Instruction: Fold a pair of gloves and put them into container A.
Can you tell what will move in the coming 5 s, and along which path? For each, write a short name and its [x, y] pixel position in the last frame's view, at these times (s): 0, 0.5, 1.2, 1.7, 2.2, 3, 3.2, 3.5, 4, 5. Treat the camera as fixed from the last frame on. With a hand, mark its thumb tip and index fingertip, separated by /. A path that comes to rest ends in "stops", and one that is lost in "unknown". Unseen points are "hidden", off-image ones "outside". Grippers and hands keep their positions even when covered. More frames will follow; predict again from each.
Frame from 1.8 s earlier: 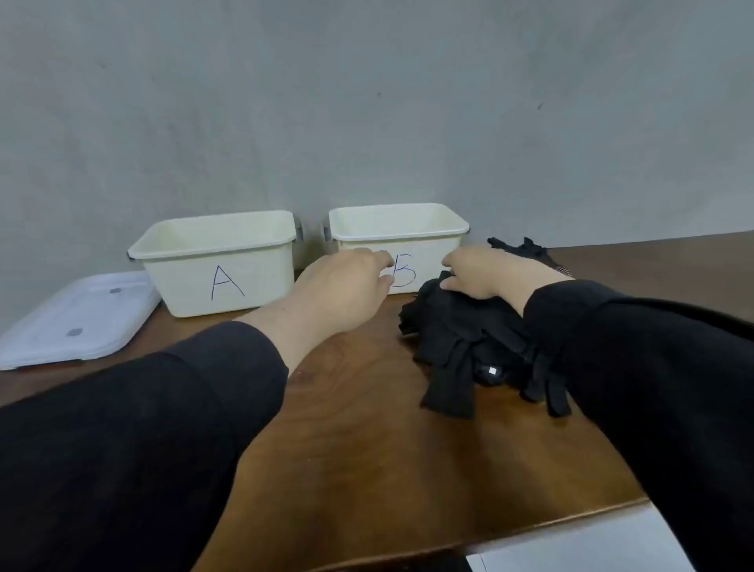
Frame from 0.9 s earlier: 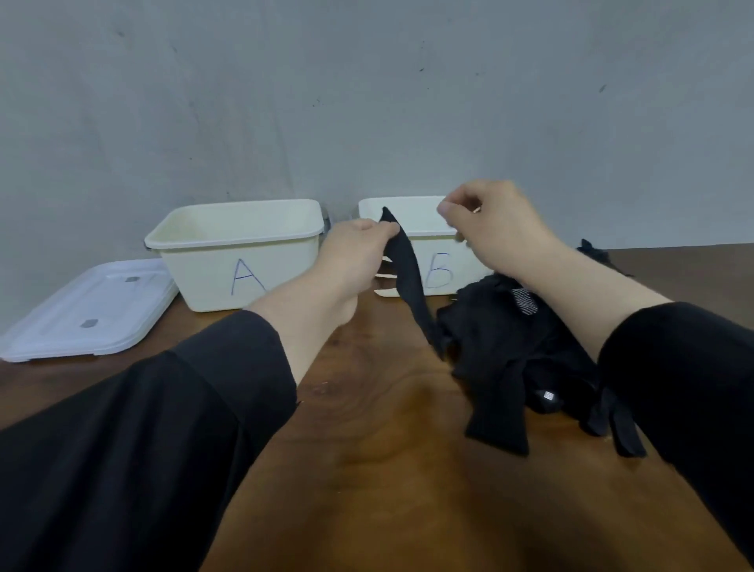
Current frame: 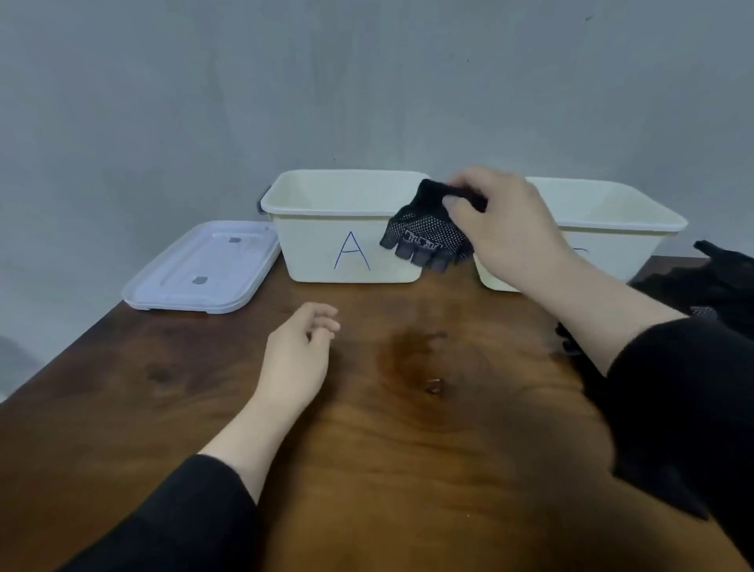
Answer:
black glove with dotted palm: [429, 229] [413, 337] [418, 354] stops
black glove with dotted palm: hidden hidden hidden [653, 343] [653, 343] [653, 343] [653, 343] [650, 349] [631, 349] [484, 309]
left hand: [315, 332]/[339, 316] [390, 372]/[405, 359] [504, 358]/[492, 354] [706, 426]/[704, 388] [683, 444]/[658, 396] [651, 403]/[644, 410] [675, 424]/[650, 407] [670, 426]/[656, 423] [572, 319]/[587, 334] [441, 278]/[457, 266]
right hand: [454, 195]/[441, 201] [429, 382]/[418, 366] [575, 322]/[553, 310] outside outside/[738, 361] [752, 382]/[717, 372] outside/[726, 359] outside/[724, 353] outside [480, 259]/[486, 264]

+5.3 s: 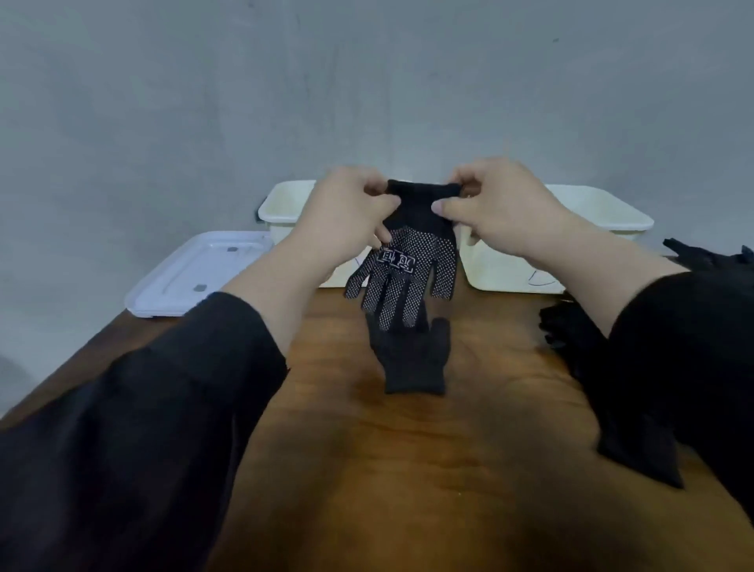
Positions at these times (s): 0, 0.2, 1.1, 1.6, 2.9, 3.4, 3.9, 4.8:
black glove with dotted palm: [411, 354] [411, 354] [411, 354] [376, 378] [327, 368] stops
black glove with dotted palm: [410, 250] [418, 209] [404, 341] [371, 334] [319, 333] stops
black glove with dotted palm: hidden hidden hidden hidden hidden [724, 279] [734, 243] [467, 341]
left hand: [391, 203]/[392, 215] [384, 203]/[401, 208] [373, 318]/[373, 291] [339, 308]/[349, 279] [554, 353]/[566, 331] [547, 342]/[557, 323] [538, 332]/[544, 313] [427, 302]/[434, 322]
right hand: [440, 207]/[440, 206] [437, 199]/[432, 194] [427, 363]/[426, 336] [392, 359]/[392, 333] [617, 299]/[612, 296] [727, 302]/[722, 286] outside/[742, 215] [494, 329]/[474, 325]

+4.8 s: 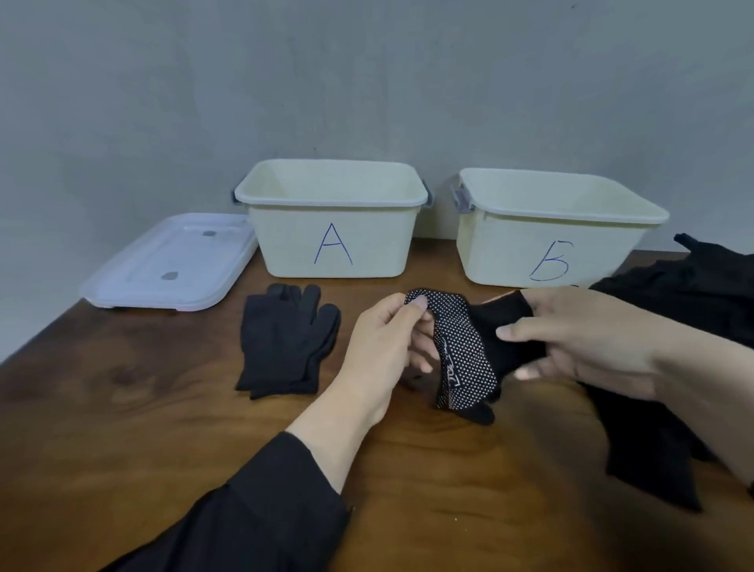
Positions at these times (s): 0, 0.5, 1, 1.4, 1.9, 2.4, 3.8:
black glove with dotted palm: [283, 339] [283, 339] [286, 324] [283, 328] [370, 278] [428, 321] [465, 208]
black glove with dotted palm: [471, 348] [455, 233] [413, 326] [407, 329] [423, 347] stops
left hand: [423, 298]/[430, 321] [317, 290]/[323, 299] [308, 381]/[301, 370] [294, 369]/[293, 371] [370, 255]/[375, 270] [359, 298]/[371, 297] [353, 320]/[376, 303]
right hand: [498, 331]/[475, 326] [477, 195]/[477, 206] [410, 356]/[403, 337] [391, 369]/[382, 362] [437, 314]/[424, 300] [485, 318]/[473, 299] [490, 158]/[467, 159]

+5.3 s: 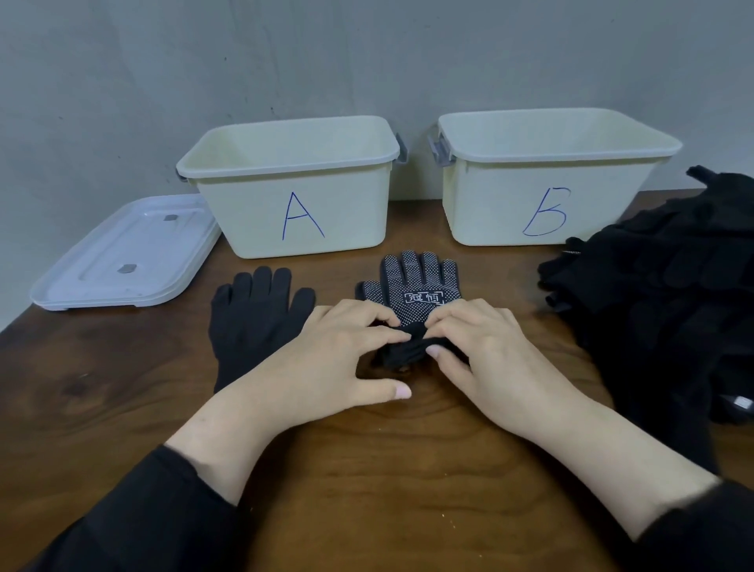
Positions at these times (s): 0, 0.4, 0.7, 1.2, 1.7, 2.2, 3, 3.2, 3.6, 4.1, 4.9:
black glove with dotted palm: [416, 304] [417, 301] [418, 302] [420, 297] [416, 297] [417, 311] [420, 308] [417, 307] [421, 313] [422, 324] [413, 286]
black glove with dotted palm: [410, 357] [418, 328] [419, 315] [419, 314] [416, 313] [416, 312] [419, 309] [415, 309] [418, 309] [417, 321] [397, 284]
left hand: [410, 385]/[416, 333] [399, 334]/[407, 338] [404, 323]/[403, 290] [397, 330]/[414, 299] [397, 323]/[411, 303] [398, 321]/[403, 288] [414, 335]/[415, 284] [406, 329]/[409, 282] [398, 314]/[405, 294] [393, 311]/[407, 293] [260, 227]/[264, 210]
right hand: [432, 348]/[425, 349] [428, 348]/[424, 319] [434, 322]/[435, 292] [431, 352]/[415, 304] [440, 324]/[422, 318] [443, 318]/[433, 300] [433, 335]/[417, 292] [436, 326]/[425, 299] [441, 313]/[433, 304] [438, 305]/[423, 301] [427, 292]/[409, 289]

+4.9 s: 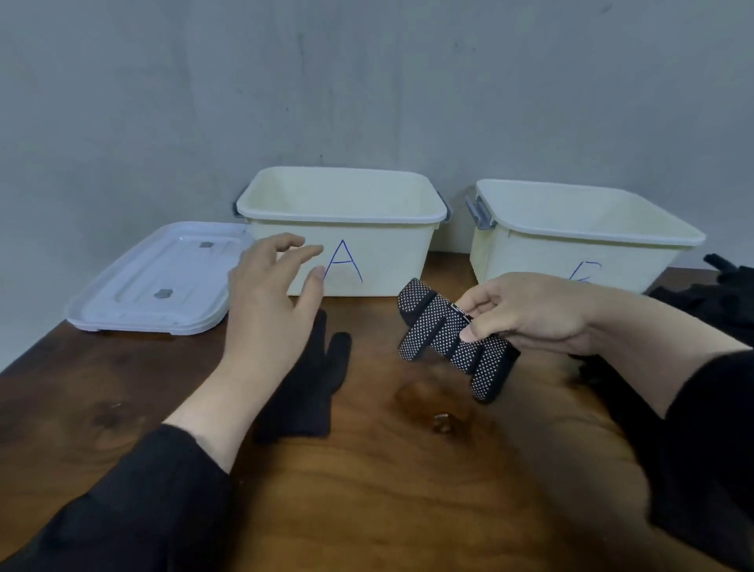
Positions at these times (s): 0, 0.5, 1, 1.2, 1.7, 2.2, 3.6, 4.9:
black glove with dotted palm: [306, 387] [306, 387] [306, 387] [306, 387] [306, 387] [306, 387] [306, 387] [319, 324]
black glove with dotted palm: [454, 337] [362, 162] hidden hidden hidden hidden hidden hidden
black glove with dotted palm: [454, 340] [362, 165] hidden hidden hidden hidden hidden hidden
black glove with dotted palm: hidden hidden hidden hidden hidden hidden [501, 392] [414, 366]
left hand: [315, 267]/[318, 250] [255, 216]/[252, 186] [243, 214]/[242, 183] [240, 203]/[243, 179] [469, 334]/[481, 314] [549, 393]/[548, 361] [442, 385]/[457, 381] [311, 322]/[324, 327]
right hand: [468, 344]/[449, 339] [368, 167]/[366, 167] [304, 164]/[336, 184] [337, 138]/[337, 158] [522, 337]/[510, 318] [736, 306]/[735, 279] [515, 299]/[503, 311] [415, 377]/[406, 355]

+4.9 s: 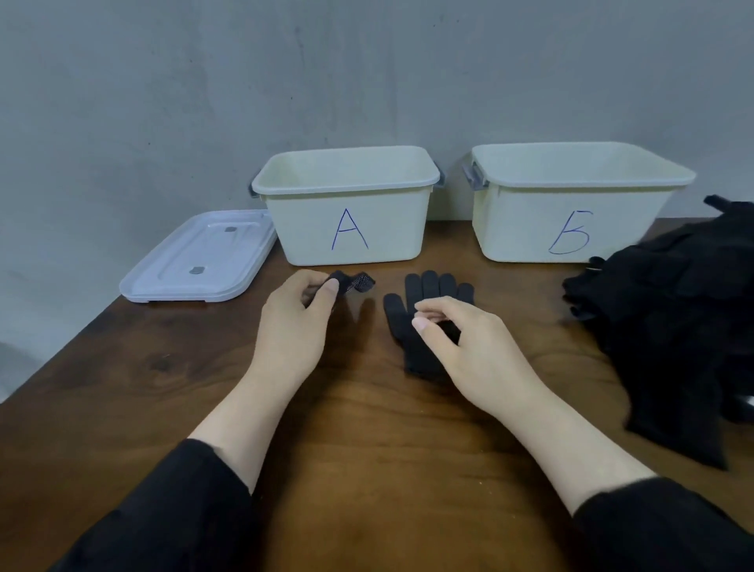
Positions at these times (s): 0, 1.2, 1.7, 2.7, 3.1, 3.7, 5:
black glove with dotted palm: [338, 284] [510, 250] [466, 194] [443, 315] [440, 317] [445, 312] [445, 307]
black glove with dotted palm: [422, 316] [438, 322] [438, 322] [441, 364] [439, 360] [447, 332] [443, 325]
left hand: [329, 277]/[340, 282] [403, 345]/[428, 348] [364, 297]/[384, 304] [436, 371]/[437, 353] [439, 373]/[444, 341] [433, 335]/[443, 336] [428, 335]/[437, 308]
right hand: [419, 319]/[412, 304] [526, 202]/[507, 205] [475, 147]/[470, 152] [453, 370]/[453, 360] [454, 367]/[453, 358] [456, 343]/[456, 332] [461, 330]/[447, 309]

